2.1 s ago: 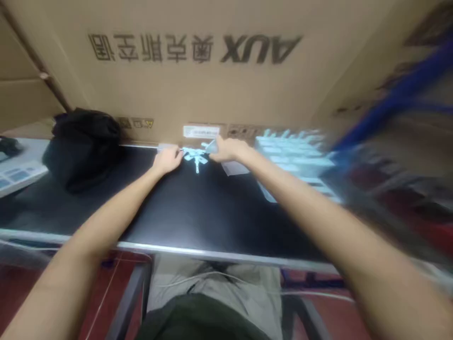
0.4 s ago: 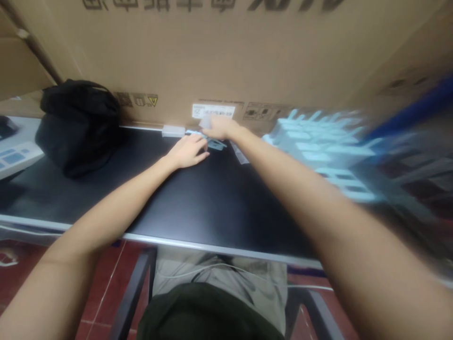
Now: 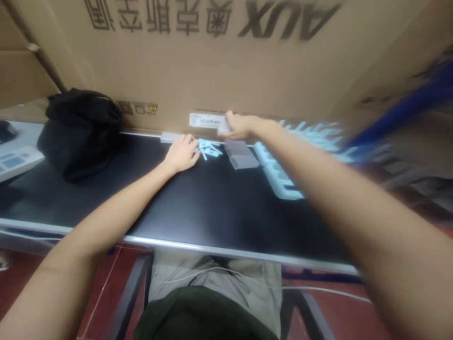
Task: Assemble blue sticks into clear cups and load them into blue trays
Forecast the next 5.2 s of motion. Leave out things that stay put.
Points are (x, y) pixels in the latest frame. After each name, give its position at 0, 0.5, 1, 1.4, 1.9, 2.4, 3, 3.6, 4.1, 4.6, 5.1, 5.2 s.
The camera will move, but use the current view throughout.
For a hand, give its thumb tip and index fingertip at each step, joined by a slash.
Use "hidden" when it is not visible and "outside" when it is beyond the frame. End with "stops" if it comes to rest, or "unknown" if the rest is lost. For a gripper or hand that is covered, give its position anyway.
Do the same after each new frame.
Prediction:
clear plastic cup: (224, 126) (234, 138) (230, 141) (231, 139) (238, 140) (238, 140) (238, 140) (238, 140) (238, 140) (233, 138) stops
left hand: (201, 152)/(198, 149) (200, 150)/(196, 149) (200, 149)/(196, 145) (201, 150)/(197, 145) (200, 149)/(197, 143) (245, 155)/(243, 150) (244, 151)/(237, 149) (242, 151)/(235, 150) (232, 148)/(226, 149) (226, 154)/(228, 154) (226, 154)/(229, 151) (226, 154)/(230, 151)
right hand: (217, 137)/(226, 118) (238, 144)/(230, 136) (222, 137)/(236, 129) (224, 144)/(234, 132) (235, 119)/(248, 107) (289, 170)/(313, 164) (276, 169)/(288, 175) (273, 172)/(289, 179) (350, 136)/(357, 129) (225, 140)/(236, 135) (220, 142)/(240, 126) (223, 139)/(240, 123)

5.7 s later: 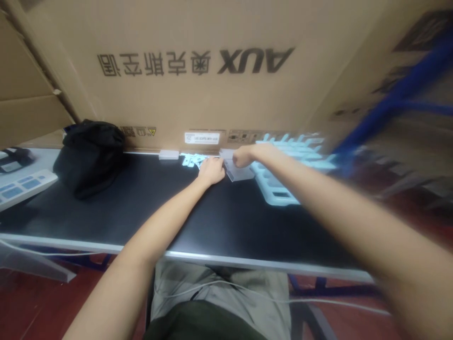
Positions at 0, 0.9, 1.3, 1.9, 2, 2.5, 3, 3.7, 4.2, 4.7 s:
clear plastic cup: hidden hidden hidden hidden hidden (282, 179) (250, 147) (205, 150) (201, 151) (229, 151)
blue stick with cap: hidden hidden hidden hidden hidden hidden (250, 135) (202, 157) (198, 158) hidden
left hand: (220, 167)/(223, 166) (221, 167)/(226, 167) (222, 167)/(224, 168) (222, 165)/(223, 168) (222, 166)/(223, 168) (199, 153)/(203, 155) (161, 154)/(167, 152) (174, 155)/(174, 154) (178, 157)/(173, 153) (183, 159)/(174, 151)
right hand: (235, 168)/(236, 168) (245, 177)/(236, 167) (237, 167)/(229, 146) (263, 179)/(278, 182) (264, 178)/(277, 186) (267, 175)/(291, 171) (238, 149)/(240, 143) (200, 155)/(209, 147) (196, 157)/(206, 150) (224, 156)/(228, 142)

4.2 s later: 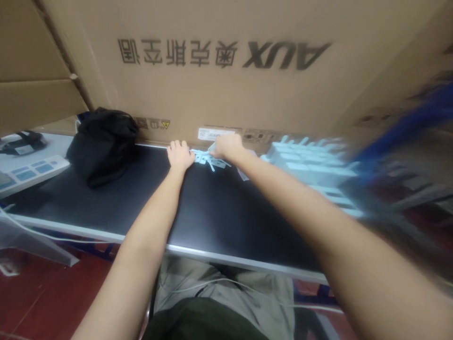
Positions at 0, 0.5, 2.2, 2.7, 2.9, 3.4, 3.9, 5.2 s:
clear plastic cup: (214, 147) (244, 149) (248, 156) (248, 156) (248, 156) (248, 156) hidden hidden
clear plastic cup: hidden hidden hidden hidden (345, 175) (307, 163) (228, 139) (250, 158)
blue stick with cap: hidden hidden hidden hidden (356, 165) (313, 149) (224, 138) hidden
left hand: (190, 151)/(185, 147) (195, 154)/(186, 145) (233, 168)/(231, 167) (234, 172)/(233, 172) (232, 171)/(232, 172) (220, 144)/(223, 145) (191, 154)/(190, 152) (190, 160)/(196, 159)
right hand: (209, 154)/(219, 146) (239, 154)/(243, 140) (322, 181)/(332, 186) (323, 177)/(343, 179) (330, 174)/(357, 175) (293, 165)/(305, 152) (222, 147)/(231, 136) (251, 172)/(251, 160)

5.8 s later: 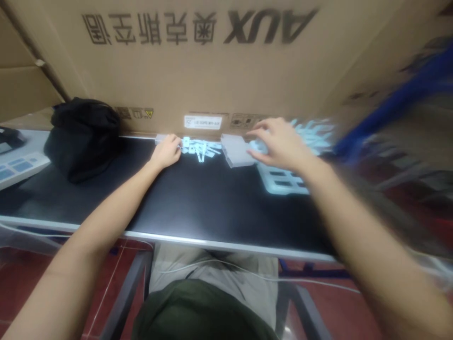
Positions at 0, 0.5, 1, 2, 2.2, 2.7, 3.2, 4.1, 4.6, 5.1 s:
clear plastic cup: hidden hidden hidden hidden hidden (304, 157) (345, 137) (221, 166) (216, 171) (228, 158)
blue stick with cap: hidden hidden hidden hidden hidden hidden (368, 123) (215, 160) (211, 160) (189, 142)
left hand: (178, 148)/(181, 147) (174, 146)/(175, 145) (174, 146)/(175, 146) (180, 150)/(182, 149) (183, 151)/(185, 151) (187, 151)/(188, 152) (198, 147)/(197, 150) (192, 145)/(195, 142) (212, 162)/(217, 152) (194, 141)/(193, 137)
right hand: (250, 153)/(247, 138) (300, 149)/(316, 139) (287, 162)/(303, 153) (288, 159)/(301, 158) (288, 160)/(303, 157) (290, 158)/(315, 155) (308, 138)/(335, 133) (213, 175)/(219, 168) (209, 181)/(213, 167) (222, 164)/(228, 149)

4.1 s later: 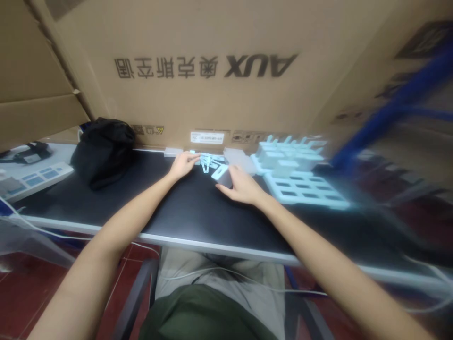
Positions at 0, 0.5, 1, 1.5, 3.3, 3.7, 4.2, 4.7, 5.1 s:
clear plastic cup: (225, 177) (221, 182) (231, 169) (243, 138) (235, 151) stops
clear plastic cup: hidden hidden hidden hidden hidden hidden (282, 168) (242, 168) (226, 182)
blue stick with cap: (219, 171) (216, 171) (196, 155) (193, 162) hidden hidden hidden hidden hidden
blue stick with cap: hidden hidden hidden hidden hidden hidden hidden (240, 161) (221, 177)
left hand: (199, 158)/(201, 155) (217, 173)/(221, 164) (200, 154)/(199, 151) (201, 169)/(196, 167) (200, 164)/(199, 164) (200, 164)/(199, 165) (199, 165)/(199, 166) (216, 160)/(213, 160) (193, 146)/(191, 145)
right hand: (218, 185)/(223, 178) (214, 190)/(218, 178) (226, 175)/(231, 161) (240, 147)/(245, 132) (278, 157)/(286, 161) (263, 169)/(280, 177) (268, 166)/(285, 172) (236, 174)/(244, 164) (222, 189)/(226, 177)

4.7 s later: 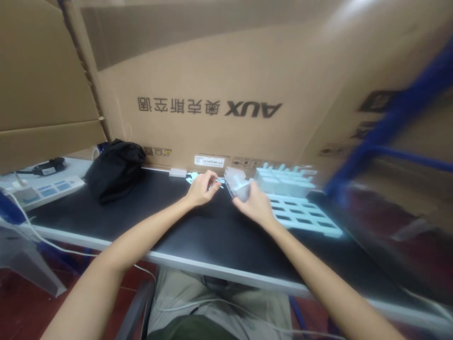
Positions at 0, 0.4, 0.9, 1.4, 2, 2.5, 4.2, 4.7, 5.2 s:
clear plastic cup: (242, 192) (227, 205) (226, 205) (229, 207) (227, 208) (277, 178) (241, 180) stops
clear plastic cup: hidden hidden hidden hidden hidden hidden (311, 192) (308, 189) (314, 179)
blue stick with cap: (241, 185) (223, 199) (221, 199) (226, 199) (195, 176) hidden hidden hidden hidden
blue stick with cap: hidden hidden hidden hidden hidden hidden (311, 183) (313, 181) (321, 171)
left hand: (219, 183)/(216, 183) (198, 169)/(197, 168) (195, 177)/(196, 173) (234, 200)/(234, 196) (198, 178)/(196, 173) (191, 178)/(190, 177) (215, 198)/(217, 198) stops
right hand: (236, 197)/(244, 189) (223, 211)/(227, 200) (223, 211)/(225, 200) (222, 210)/(228, 198) (221, 212)/(228, 204) (262, 180)/(279, 164) (301, 188)/(307, 187) (296, 188)/(319, 188) (301, 179)/(310, 171)

